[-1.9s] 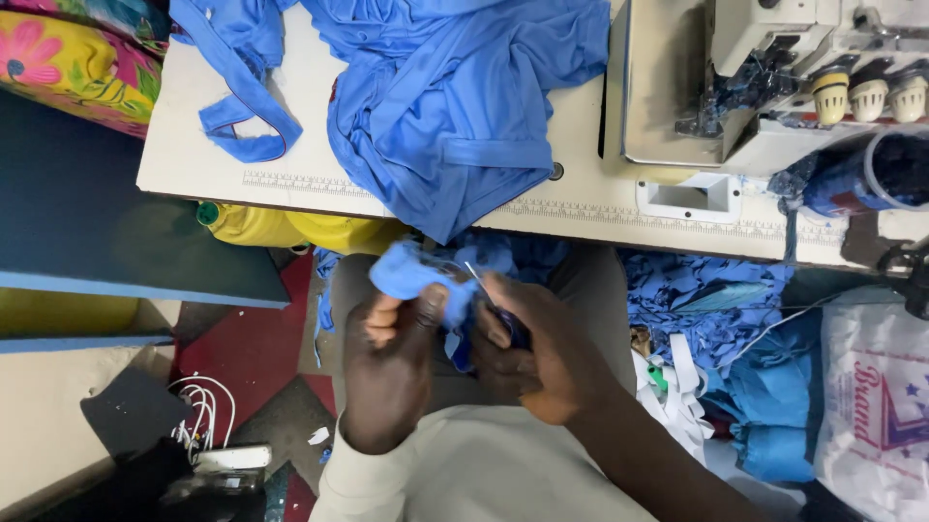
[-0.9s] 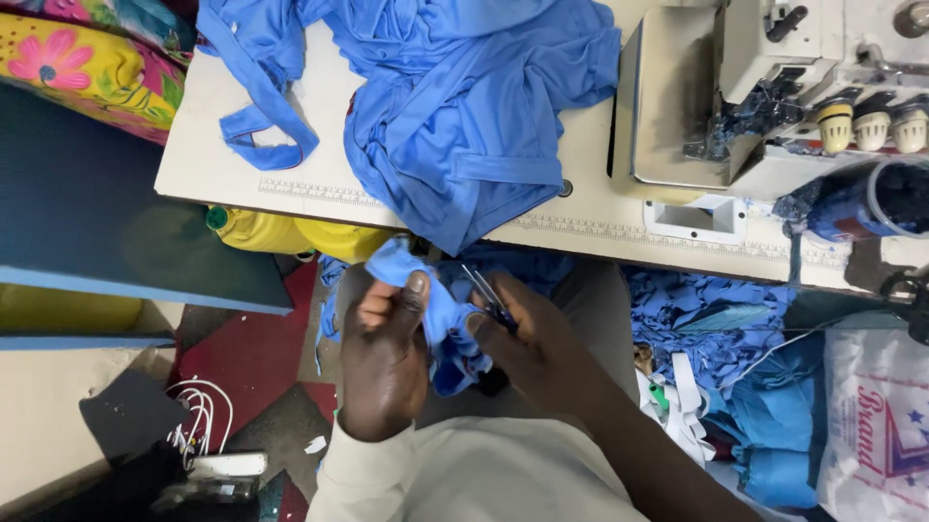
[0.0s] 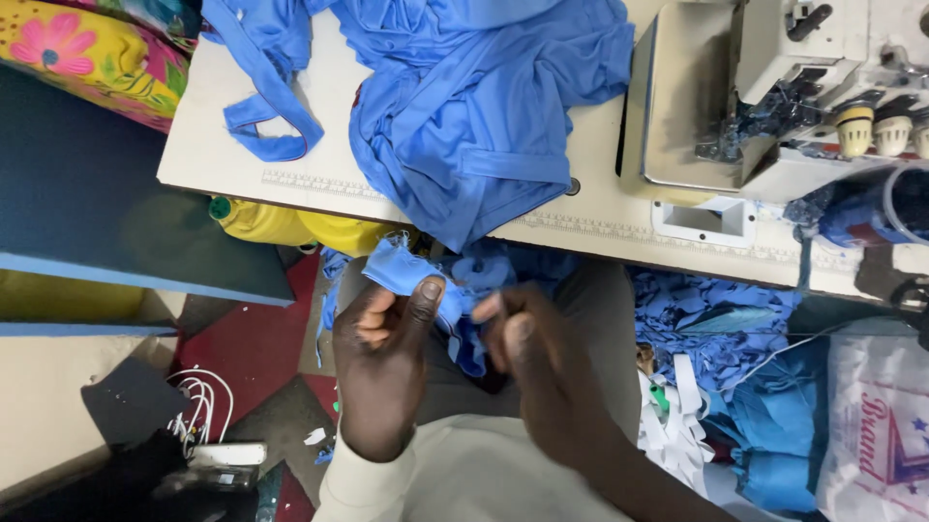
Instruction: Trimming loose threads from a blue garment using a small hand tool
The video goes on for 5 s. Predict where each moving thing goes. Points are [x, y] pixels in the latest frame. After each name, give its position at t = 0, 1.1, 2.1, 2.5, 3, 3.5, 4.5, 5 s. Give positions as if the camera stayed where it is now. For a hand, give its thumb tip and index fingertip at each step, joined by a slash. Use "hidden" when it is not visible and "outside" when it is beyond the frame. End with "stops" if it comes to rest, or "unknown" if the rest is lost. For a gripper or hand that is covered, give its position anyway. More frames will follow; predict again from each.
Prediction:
blue-handled thread snips: hidden [480, 307] [570, 287] [520, 307] [516, 306] [522, 300] [489, 310] [491, 312]
blue fabric strip: [409, 276] [420, 279] [425, 280] [421, 276] [429, 278] [417, 282] [401, 287] [398, 297]
blue garment with red stripes: [469, 322] [511, 285] [498, 310] [485, 293] [486, 315] [485, 337] [507, 275] [522, 277]
left hand: [437, 283]/[444, 275] [444, 288]/[453, 285] [457, 289]/[469, 306] [451, 286]/[455, 276] [466, 294]/[467, 285] [445, 289]/[446, 315] [450, 294]/[445, 280] [448, 305]/[436, 285]
right hand: [522, 322]/[476, 321] [492, 326]/[461, 324] [586, 252]/[563, 328] [484, 314]/[497, 295] [485, 304]/[492, 298] [494, 309]/[503, 318] [504, 329]/[466, 316] [502, 329]/[478, 341]

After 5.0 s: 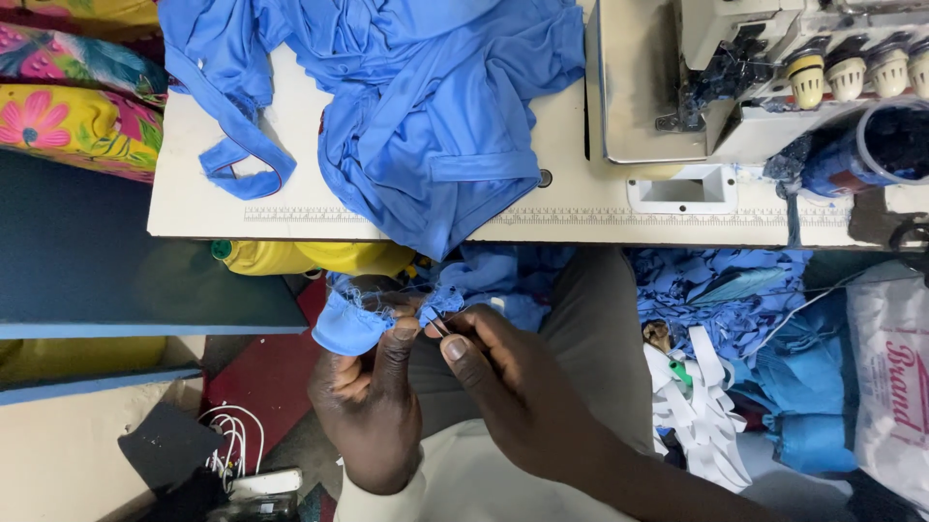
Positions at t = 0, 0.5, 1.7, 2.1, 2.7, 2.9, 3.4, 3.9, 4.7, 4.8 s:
blue-handled thread snips: [441, 326] [479, 343] [458, 321] [461, 317] [465, 313] [466, 311] [474, 300] [487, 276] [471, 312] [473, 313]
blue fabric strip: [357, 322] [381, 350] [386, 304] [307, 290] [354, 288] [374, 278] [392, 283] [395, 280] [413, 275] [414, 276]
blue garment with red stripes: [479, 284] [491, 278] [442, 351] [446, 320] [435, 321] [430, 307] [442, 297] [453, 299] [486, 266] [487, 266]
left hand: [409, 322]/[394, 304] [435, 335]/[448, 333] [427, 311]/[423, 307] [281, 321]/[284, 326] [336, 263]/[354, 275] [354, 250]/[375, 259] [419, 287]/[426, 284] [403, 282]/[419, 282] [410, 281]/[432, 290] [412, 281]/[433, 290]
right hand: [449, 343]/[436, 356] [507, 388]/[474, 312] [435, 316]/[436, 312] [479, 295]/[480, 300] [451, 304]/[457, 296] [420, 318]/[423, 290] [436, 298]/[436, 293] [454, 286]/[456, 262] [475, 300]/[445, 330] [477, 298]/[446, 329]

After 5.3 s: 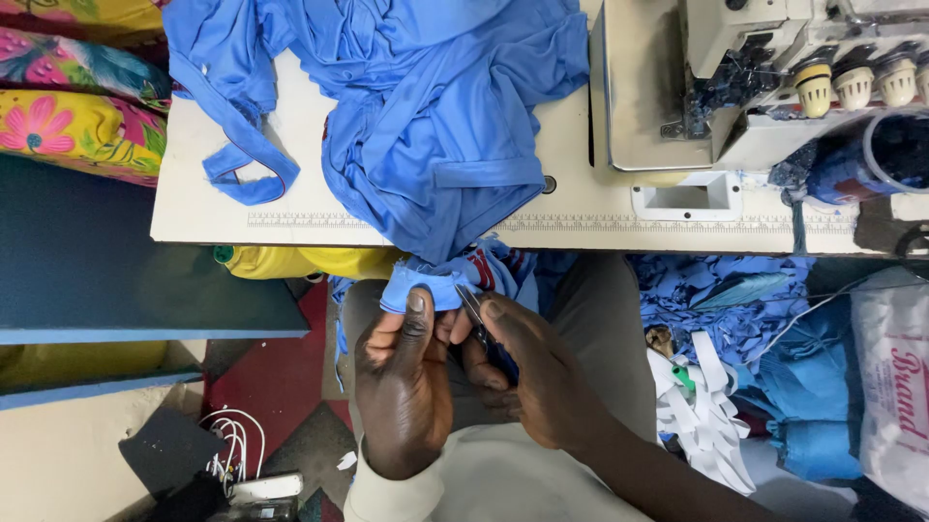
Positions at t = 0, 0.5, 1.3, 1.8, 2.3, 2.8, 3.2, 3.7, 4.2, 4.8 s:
blue-handled thread snips: [483, 326] [502, 317] [489, 314] [484, 324] [469, 324] [452, 325] [454, 324] [467, 309] [478, 295] [477, 309]
blue fabric strip: [422, 289] [429, 310] [404, 305] [403, 294] [410, 300] [402, 300] [403, 301] [418, 302] [423, 310] [393, 303]
blue garment with red stripes: [498, 276] [502, 271] [459, 319] [458, 311] [480, 296] [485, 295] [490, 295] [501, 290] [499, 288] [455, 318]
left hand: [421, 295]/[441, 292] [452, 318]/[475, 321] [421, 315]/[429, 305] [415, 296]/[422, 290] [413, 294]/[433, 296] [408, 297]/[430, 298] [415, 303]/[434, 301] [436, 312]/[445, 301] [451, 321]/[457, 292] [408, 306]/[415, 293]
right hand: [488, 306]/[456, 340] [502, 291]/[489, 340] [460, 330]/[470, 316] [461, 328]/[471, 331] [494, 332]/[460, 330] [458, 344]/[448, 349] [459, 341]/[447, 348] [467, 322]/[470, 362] [488, 290]/[498, 353] [448, 324]/[456, 307]

